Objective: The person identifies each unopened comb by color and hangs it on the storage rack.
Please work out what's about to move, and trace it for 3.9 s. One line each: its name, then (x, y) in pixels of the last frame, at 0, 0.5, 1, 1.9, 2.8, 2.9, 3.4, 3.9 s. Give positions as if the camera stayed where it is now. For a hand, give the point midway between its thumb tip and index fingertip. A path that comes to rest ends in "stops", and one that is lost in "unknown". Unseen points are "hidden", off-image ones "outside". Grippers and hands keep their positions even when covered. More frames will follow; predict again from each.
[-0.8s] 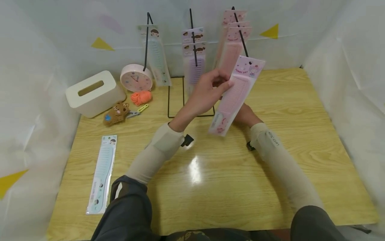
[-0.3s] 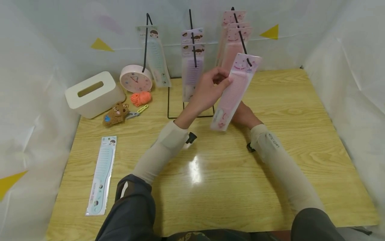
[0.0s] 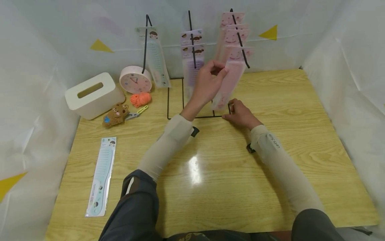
packaged pink comb: (232, 78) (234, 70) (232, 66) stops
packaged light blue comb: (101, 176) (101, 176) (101, 176) (102, 174) (123, 161) (126, 149) (140, 115) hidden
left hand: (229, 68) (230, 59) (213, 101) (101, 161) (127, 156) (131, 148) (147, 118) unknown

